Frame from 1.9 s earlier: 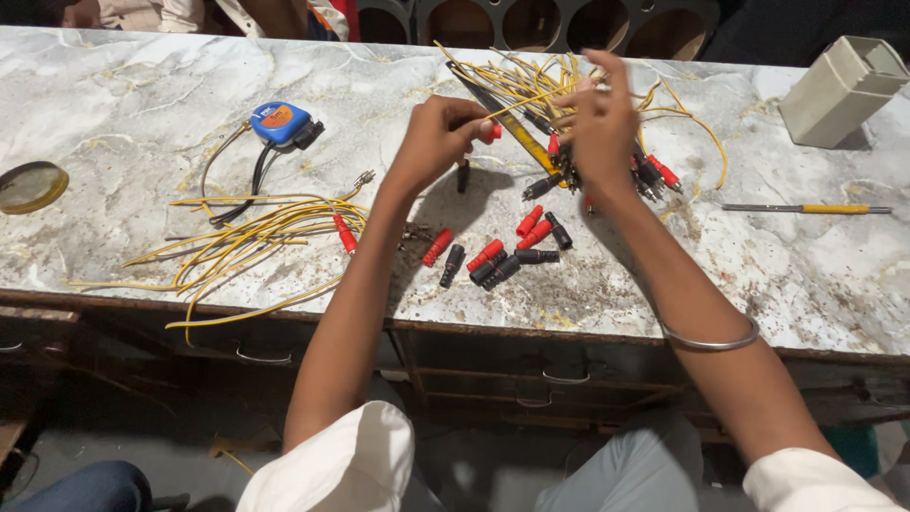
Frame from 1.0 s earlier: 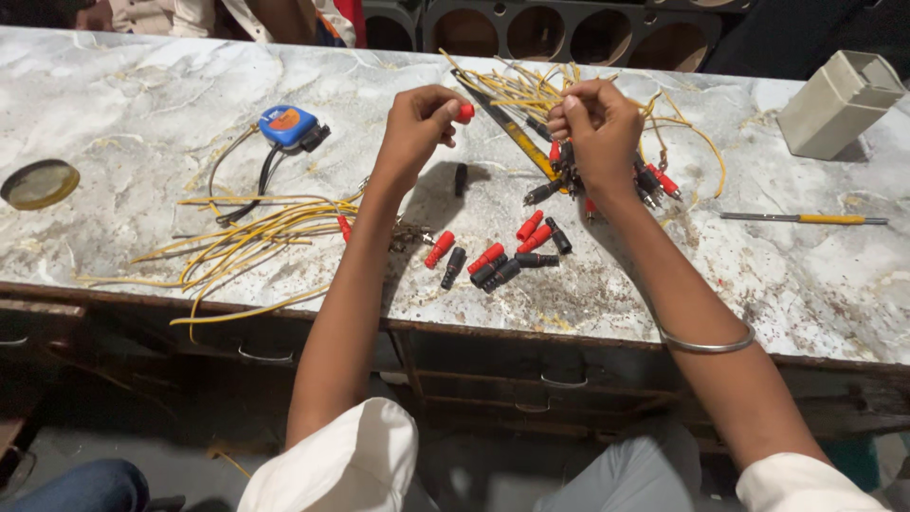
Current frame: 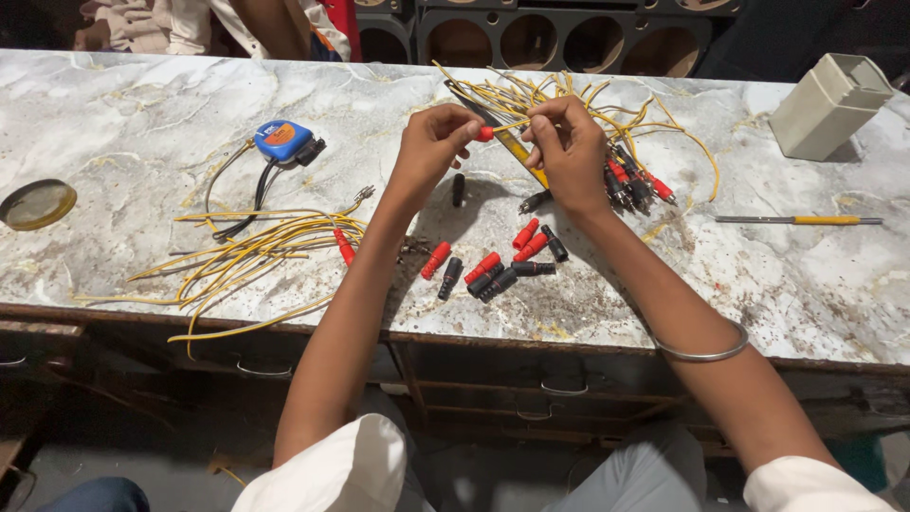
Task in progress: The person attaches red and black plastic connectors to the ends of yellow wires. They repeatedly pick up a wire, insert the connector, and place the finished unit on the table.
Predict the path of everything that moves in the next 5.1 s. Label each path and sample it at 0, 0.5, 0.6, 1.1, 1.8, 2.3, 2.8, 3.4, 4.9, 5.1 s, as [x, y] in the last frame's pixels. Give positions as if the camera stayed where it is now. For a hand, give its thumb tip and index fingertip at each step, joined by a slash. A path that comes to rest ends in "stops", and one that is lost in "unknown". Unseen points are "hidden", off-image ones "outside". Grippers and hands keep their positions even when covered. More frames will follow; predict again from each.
red plastic connector sleeve: [483, 134] [500, 137] [501, 137] [556, 99] [492, 124] [492, 136] [505, 140] [503, 137] [499, 139] [493, 138]
yellow wire with metal plug: [510, 127] [510, 134] [488, 138] [487, 117] [389, 165] [392, 159] [405, 169] [405, 159] [396, 144] [397, 144]
left hand: [480, 120]/[483, 121] [495, 127]/[496, 127] [497, 128]/[496, 130] [446, 124]/[444, 125] [472, 131]/[477, 126] [475, 149]/[484, 131] [488, 151]/[495, 141] [487, 147]/[494, 138] [471, 149]/[482, 141] [472, 144]/[481, 139]
right hand: [536, 117]/[533, 113] [516, 130]/[512, 131] [507, 139]/[510, 121] [569, 108]/[568, 93] [521, 128]/[527, 123] [513, 141]/[510, 131] [522, 136]/[522, 132] [514, 145]/[522, 148] [507, 127]/[504, 156] [507, 142]/[508, 149]

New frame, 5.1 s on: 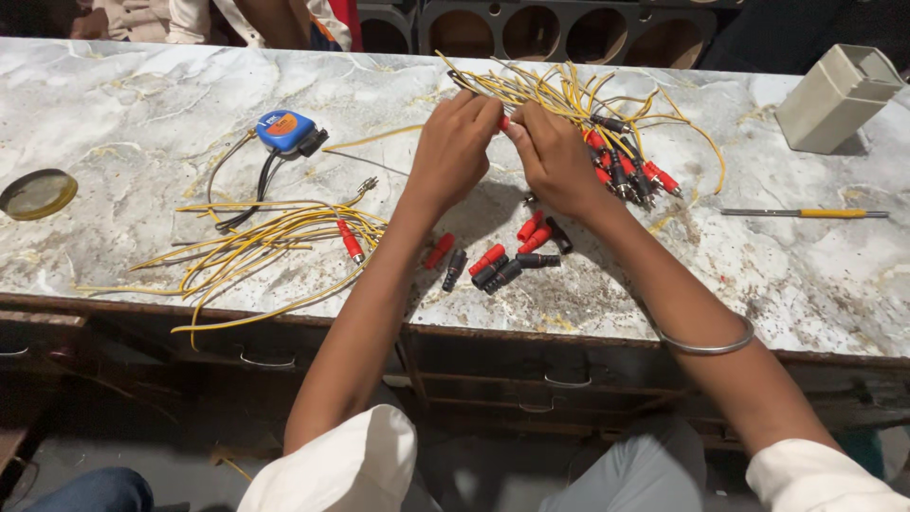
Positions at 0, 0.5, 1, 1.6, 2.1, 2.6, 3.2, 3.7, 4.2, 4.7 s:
red plastic connector sleeve: [503, 124] [511, 132] [517, 134] [575, 122] [625, 111] stops
yellow wire with metal plug: [405, 129] [408, 144] [413, 142] [515, 146] hidden hidden hidden hidden hidden hidden
black plastic connector sleeve: [469, 179] [469, 179] [469, 179] [469, 179] [479, 185] [493, 163] [489, 174] [485, 162] [475, 137] [452, 124]
yellow wire with metal plug: [297, 213] [297, 213] [297, 213] [297, 213] [323, 203] [491, 143] [515, 135] [515, 131] [535, 105] [533, 100]
left hand: [483, 130]/[492, 124] [489, 138]/[496, 135] [501, 138]/[505, 135] [403, 126]/[367, 118] [406, 160]/[400, 149] [507, 130]/[507, 132] [511, 151]/[505, 165] [510, 151]/[511, 145] [471, 148]/[491, 126] [450, 136]/[471, 111]
right hand: [520, 126]/[520, 134] [520, 123]/[522, 152] [524, 114]/[522, 145] [642, 78]/[664, 77] [486, 199]/[479, 190] [507, 160]/[506, 147] [547, 118]/[539, 112] [537, 112]/[531, 112] [614, 69]/[604, 79] [630, 65]/[620, 76]

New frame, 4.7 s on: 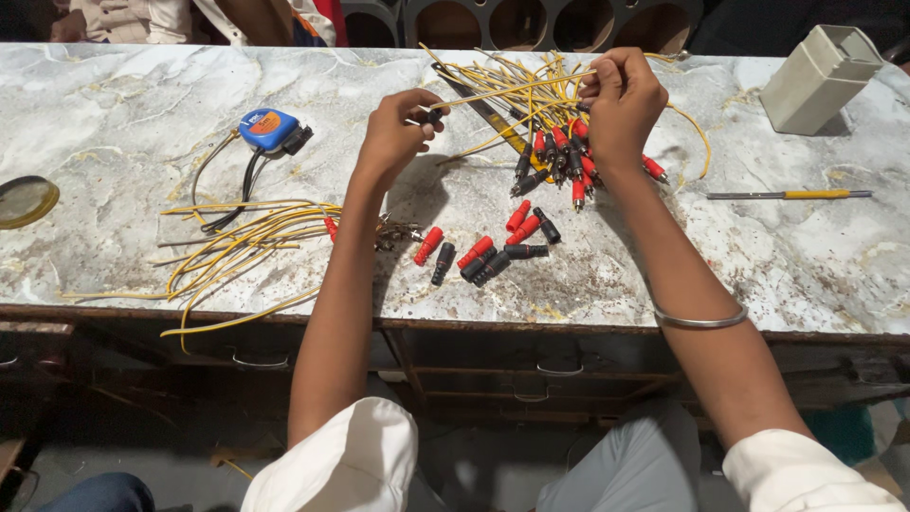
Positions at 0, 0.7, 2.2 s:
black plastic connector sleeve: [431, 117] [479, 124] [481, 112]
yellow wire with metal plug: [509, 90] [503, 113] [389, 147]
left hand: [431, 129]/[450, 103] [479, 137]/[482, 111] [477, 120]/[478, 110]
right hand: [605, 51]/[596, 63] [540, 86]/[535, 89] [509, 114]/[508, 110]

